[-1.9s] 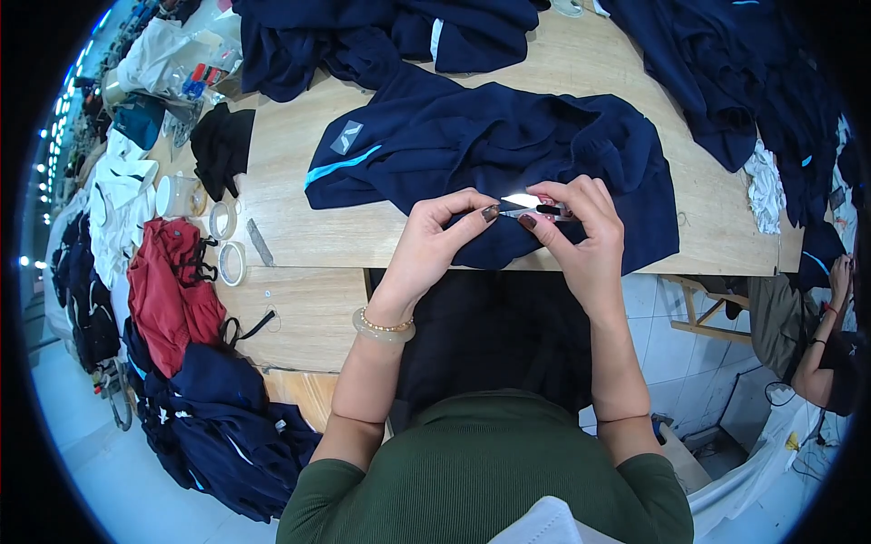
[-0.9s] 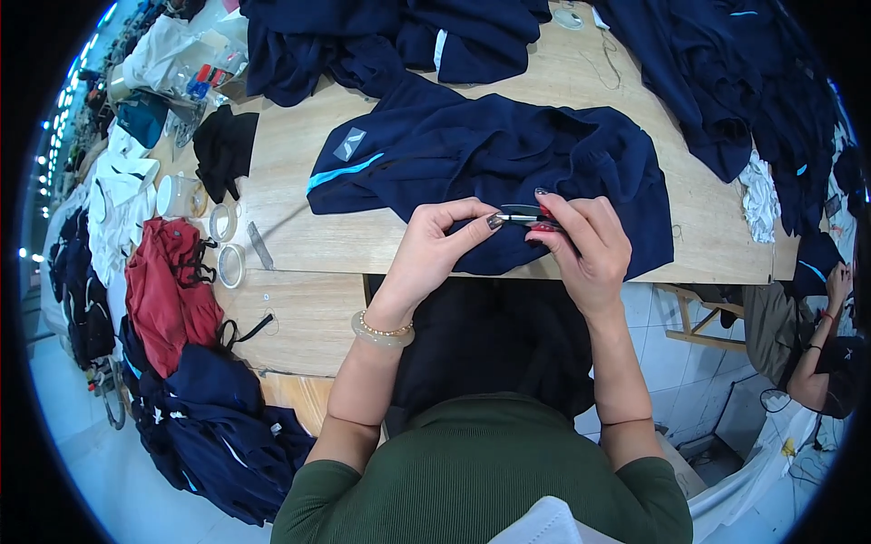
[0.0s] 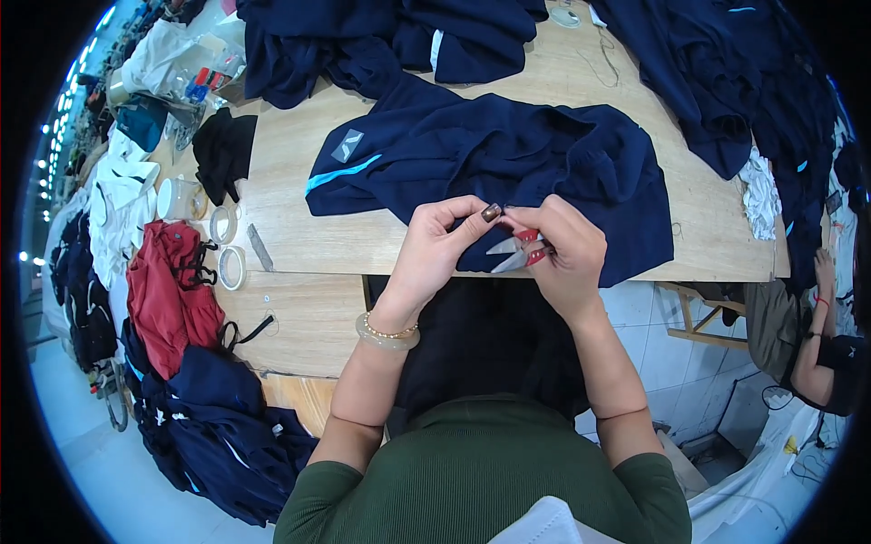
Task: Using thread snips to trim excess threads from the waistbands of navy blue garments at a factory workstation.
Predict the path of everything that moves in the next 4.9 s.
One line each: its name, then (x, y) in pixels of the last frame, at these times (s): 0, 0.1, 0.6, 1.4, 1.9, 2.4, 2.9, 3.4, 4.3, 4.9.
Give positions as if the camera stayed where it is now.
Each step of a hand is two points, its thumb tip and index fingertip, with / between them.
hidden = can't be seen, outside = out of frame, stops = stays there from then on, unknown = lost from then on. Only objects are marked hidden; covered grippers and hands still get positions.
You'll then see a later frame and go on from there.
red-handled thread snips: (524, 249) (548, 232) (549, 223) (584, 167) (589, 140) (524, 219) (561, 199) (546, 236) (535, 189) (537, 190)
left hand: (498, 216)/(501, 225) (493, 217)/(498, 227) (502, 211)/(504, 224) (498, 221)/(501, 224) (510, 240)/(509, 215) (509, 241)/(489, 227) (504, 240)/(492, 228) (492, 229)/(492, 221) (490, 236)/(488, 217) (484, 206)/(479, 202)
right hand: (523, 229)/(515, 217) (533, 217)/(530, 203) (530, 215)/(531, 208) (549, 172)/(550, 171) (559, 143)/(550, 155) (521, 215)/(522, 203) (535, 185)/(538, 182) (539, 238)/(541, 247) (508, 207)/(504, 203) (513, 204)/(510, 202)

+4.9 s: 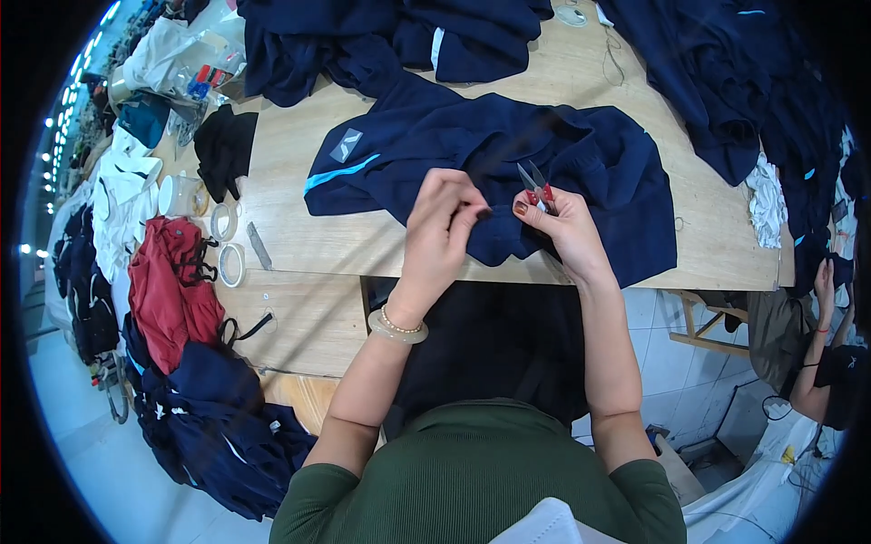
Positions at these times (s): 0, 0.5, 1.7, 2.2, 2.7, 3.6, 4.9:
red-handled thread snips: (539, 193) (540, 193) (542, 188) (541, 186) (541, 188) (528, 188) (571, 197)
left hand: (484, 209)/(479, 205) (500, 227)/(498, 203) (488, 225)/(495, 213) (494, 232)/(497, 216) (489, 222)/(492, 216) (482, 199)/(484, 189) (501, 242)/(494, 181)
right hand: (515, 207)/(512, 204) (518, 207)/(514, 203) (521, 202)/(516, 199) (520, 200)/(516, 197) (521, 200)/(516, 199) (532, 193)/(535, 182) (563, 207)/(566, 208)

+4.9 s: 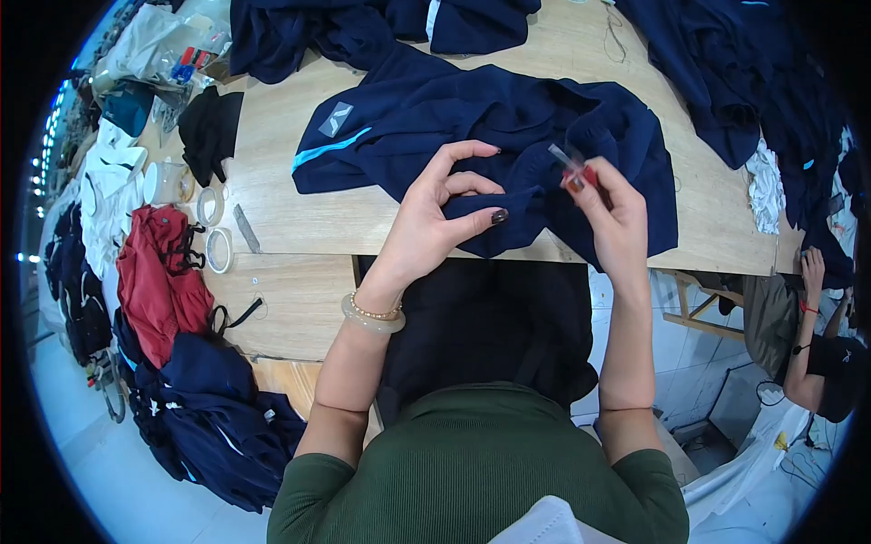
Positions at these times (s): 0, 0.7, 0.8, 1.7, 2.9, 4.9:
red-handled thread snips: (574, 171) (557, 202) (558, 201) (554, 202) (535, 199) (562, 184)
left hand: (500, 217)/(493, 153) (501, 220)/(497, 152) (501, 220)/(497, 155) (500, 221)/(506, 153) (504, 196)/(498, 142) (491, 208)/(513, 155)
right hand: (566, 181)/(568, 182) (546, 207)/(564, 214) (547, 206)/(568, 215) (543, 206)/(563, 214) (512, 194)/(520, 181) (561, 188)/(555, 196)

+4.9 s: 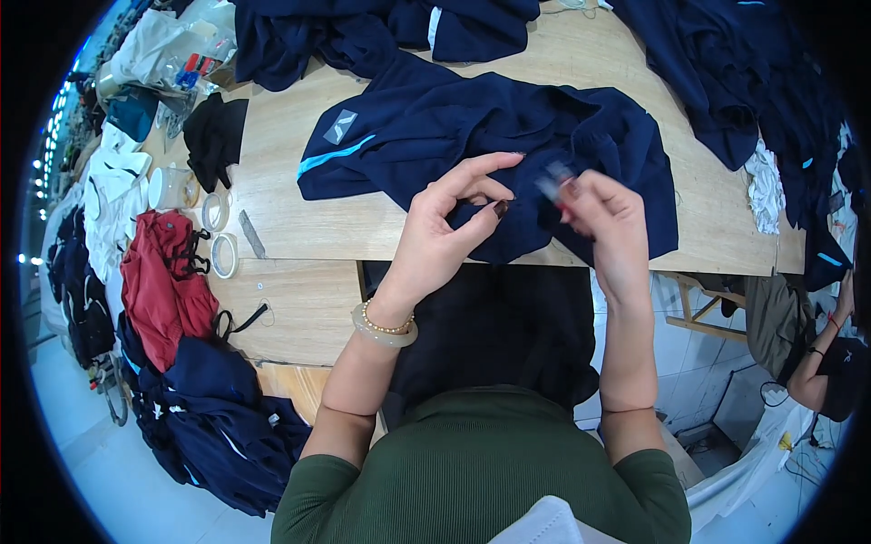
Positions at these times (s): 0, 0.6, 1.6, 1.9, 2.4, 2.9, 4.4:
red-handled thread snips: (561, 189) (586, 179) (529, 167) (521, 145) (528, 176) (518, 176) (563, 186)
left hand: (492, 213)/(512, 161) (499, 199)/(498, 148) (501, 199)/(502, 186) (464, 178)/(467, 172) (466, 172)/(468, 169) (467, 172)/(469, 169) (497, 231)/(493, 164)
right hand: (559, 193)/(554, 201) (551, 189)/(550, 189) (507, 179)/(517, 177) (521, 159)/(520, 152) (529, 185)/(536, 167) (521, 183)/(526, 167) (535, 189)/(532, 176)

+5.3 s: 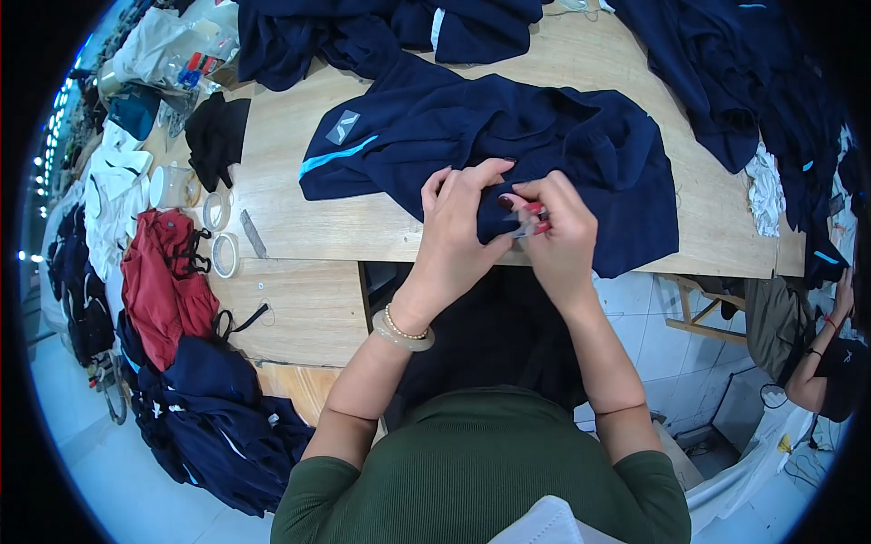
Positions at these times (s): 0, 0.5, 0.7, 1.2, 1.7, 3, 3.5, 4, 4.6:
red-handled thread snips: (528, 220) (568, 205) (542, 220) (588, 208) (588, 167) (658, 135) (617, 131) (659, 98) (656, 102)
navy trousers with light blue stripe: (494, 152) (497, 151) (497, 150) (498, 150) (496, 152) (498, 153) (504, 167) (520, 152) (519, 151)
left hand: (508, 234)/(507, 163) (518, 241)/(503, 161) (515, 242)/(513, 164) (521, 239)/(503, 144) (511, 221)/(502, 152) (496, 185)/(493, 133) (467, 252)/(486, 186) (396, 168)/(394, 161) (387, 142)/(390, 151)
right hand: (517, 202)/(524, 193) (526, 192)/(537, 183) (525, 199)/(528, 188) (535, 199)/(543, 186) (567, 164)/(575, 159) (623, 123)/(606, 124) (587, 148)/(572, 150) (640, 118)/(615, 112) (621, 131)/(620, 128)

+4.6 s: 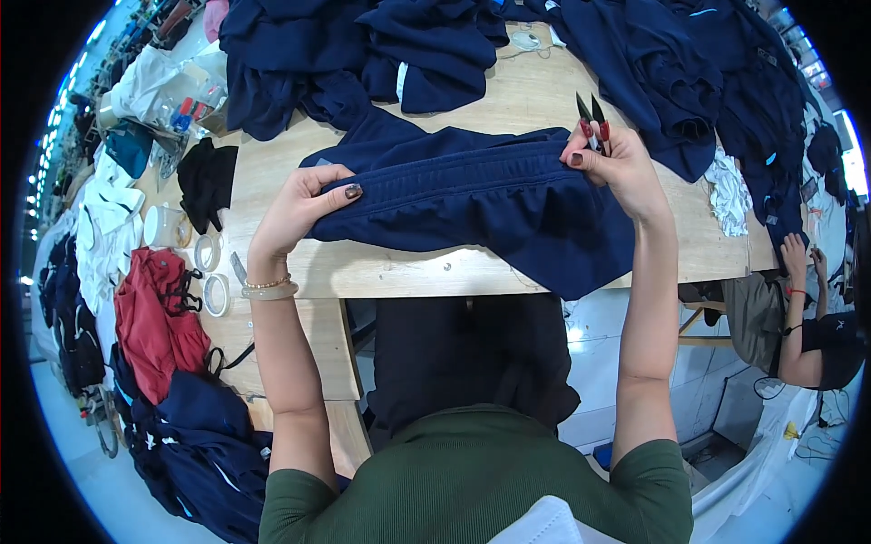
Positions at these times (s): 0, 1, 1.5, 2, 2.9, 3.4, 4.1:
red-handled thread snips: (595, 128) (565, 146) (577, 224) (566, 234) (536, 216) (526, 183) (522, 207)
navy trousers with light blue stripe: (472, 190) (454, 196) (463, 198) stops
left hand: (358, 189)/(361, 197) (525, 226)/(514, 169) (517, 252)/(520, 200) (506, 241)/(522, 193) (498, 223)/(490, 196) (497, 214)/(496, 202) (476, 201)/(479, 197)
right hand: (564, 161)/(564, 157) (547, 160)/(550, 166) (575, 224)/(579, 223) (559, 236)/(569, 235) (509, 232)/(507, 212) (516, 203)/(512, 195) (530, 212)/(527, 195)

